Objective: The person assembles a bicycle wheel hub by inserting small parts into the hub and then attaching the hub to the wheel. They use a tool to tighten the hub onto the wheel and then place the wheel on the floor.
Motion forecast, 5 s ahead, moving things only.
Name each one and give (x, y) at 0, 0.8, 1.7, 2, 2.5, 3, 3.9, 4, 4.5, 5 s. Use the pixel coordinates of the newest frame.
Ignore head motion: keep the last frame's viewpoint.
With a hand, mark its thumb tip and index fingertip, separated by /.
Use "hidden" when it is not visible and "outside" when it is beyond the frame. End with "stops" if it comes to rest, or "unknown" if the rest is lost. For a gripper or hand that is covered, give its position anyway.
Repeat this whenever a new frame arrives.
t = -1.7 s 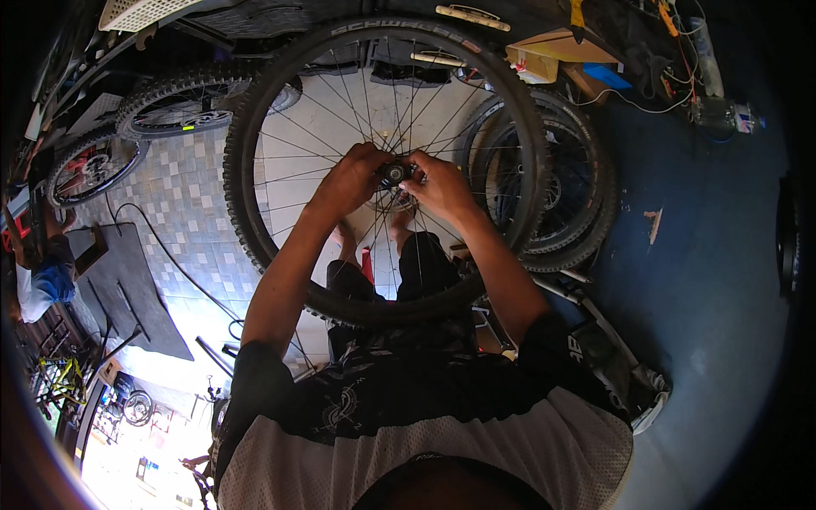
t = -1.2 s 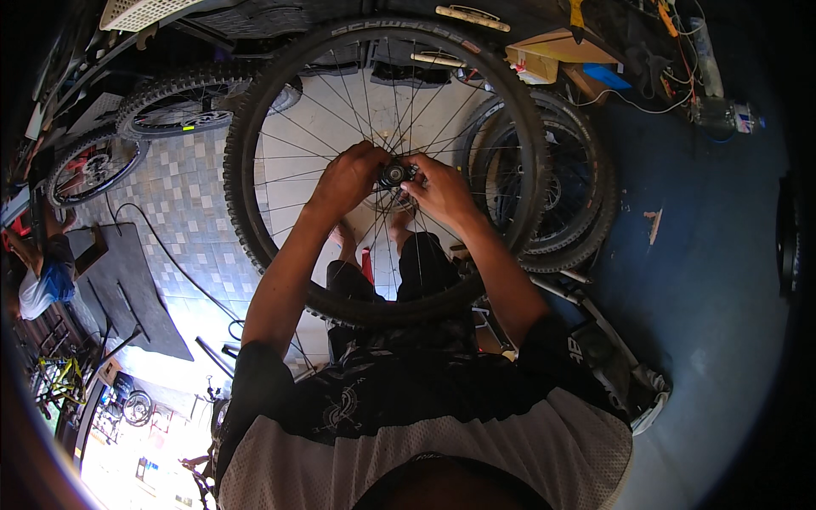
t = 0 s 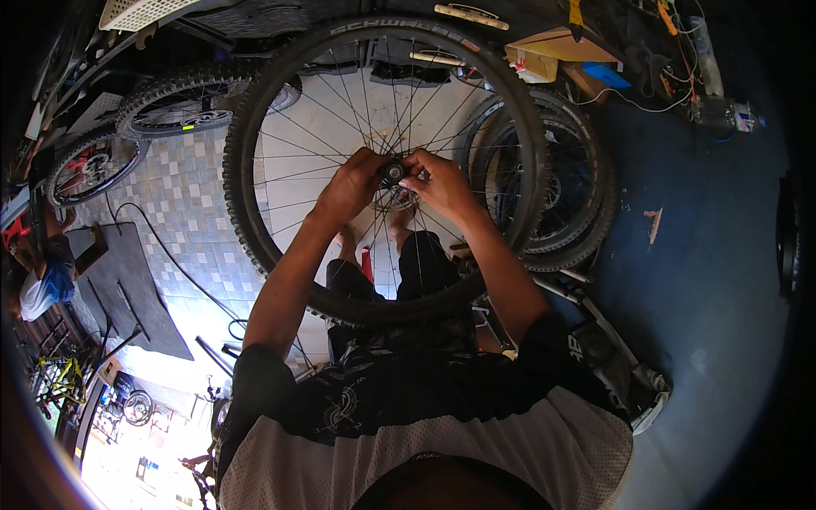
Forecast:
left hand: (379, 176)/(390, 159) (379, 175)/(388, 161) (371, 177)/(382, 163) (367, 179)/(378, 165) (365, 178)/(378, 170) (371, 176)/(375, 168) stops

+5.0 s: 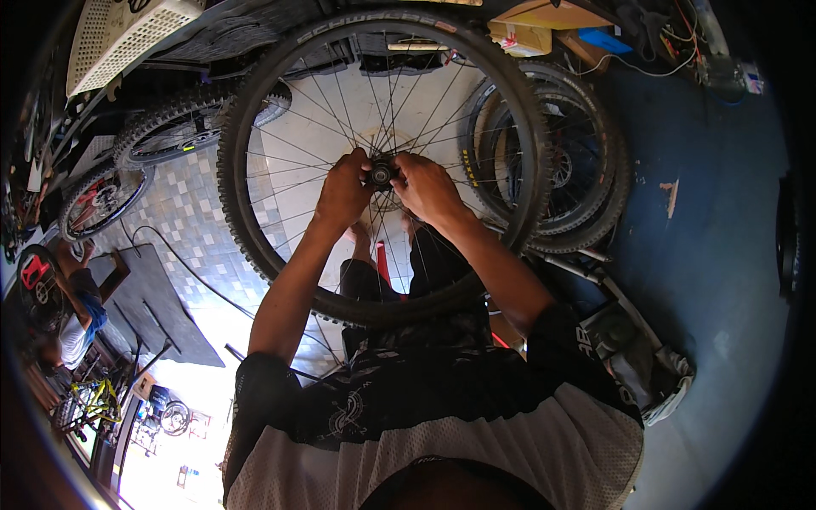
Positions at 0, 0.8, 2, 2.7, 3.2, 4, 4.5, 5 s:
left hand: (370, 183)/(365, 168) (363, 180)/(363, 177) (353, 199)/(370, 182) (353, 201)/(373, 184) (353, 204)/(374, 187) (354, 201)/(368, 182) (358, 187)/(365, 168) (361, 185)/(360, 175)

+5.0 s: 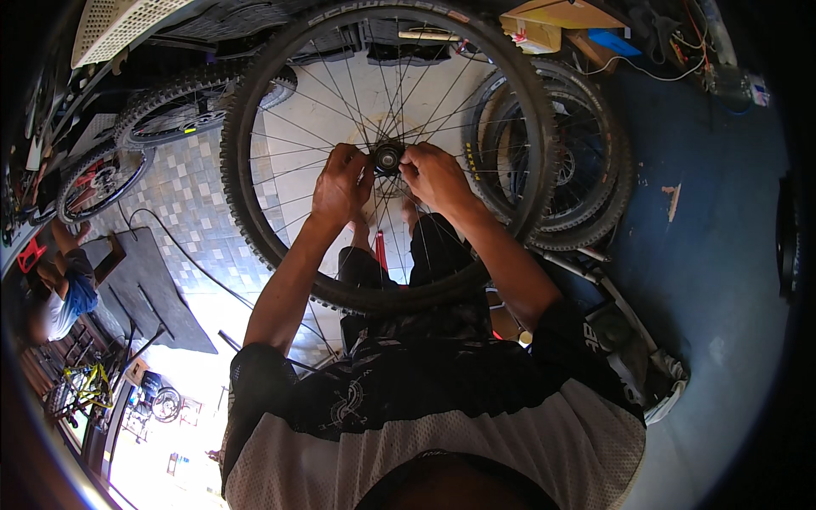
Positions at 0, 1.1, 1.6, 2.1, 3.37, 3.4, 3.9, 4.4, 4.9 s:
left hand: (366, 169)/(366, 160) (366, 165)/(372, 152) (373, 163)/(372, 151) (373, 154)/(371, 147) (375, 165)/(374, 157) stops
right hand: (405, 167)/(408, 162) (400, 166)/(408, 159) (399, 168)/(408, 160) (400, 167)/(408, 159) (405, 168)/(408, 156) (405, 168)/(408, 155) (407, 160)/(409, 151) (404, 155)/(403, 145) (405, 156)/(408, 150)

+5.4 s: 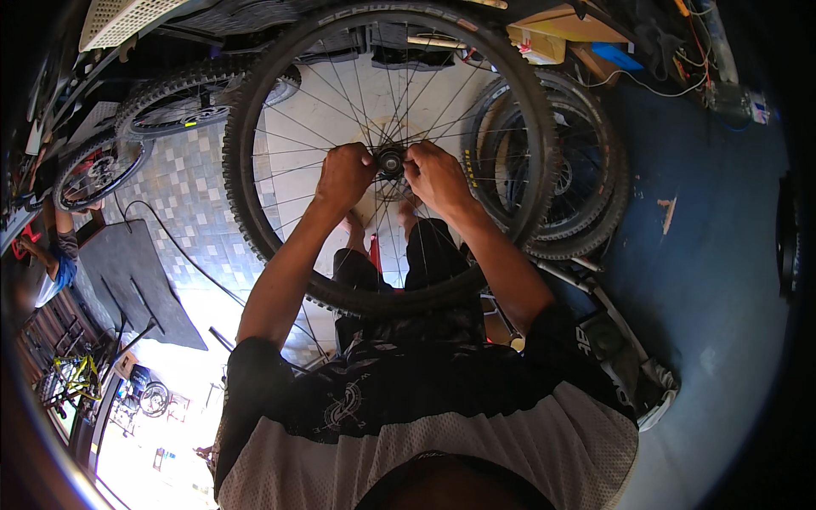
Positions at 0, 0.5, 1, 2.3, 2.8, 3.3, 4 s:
right hand: (409, 164)/(412, 159) (411, 167)/(413, 163) (409, 166)/(402, 143) (418, 172)/(382, 153) (399, 174)/(383, 149) (396, 174)/(395, 141) (396, 175)/(395, 144)

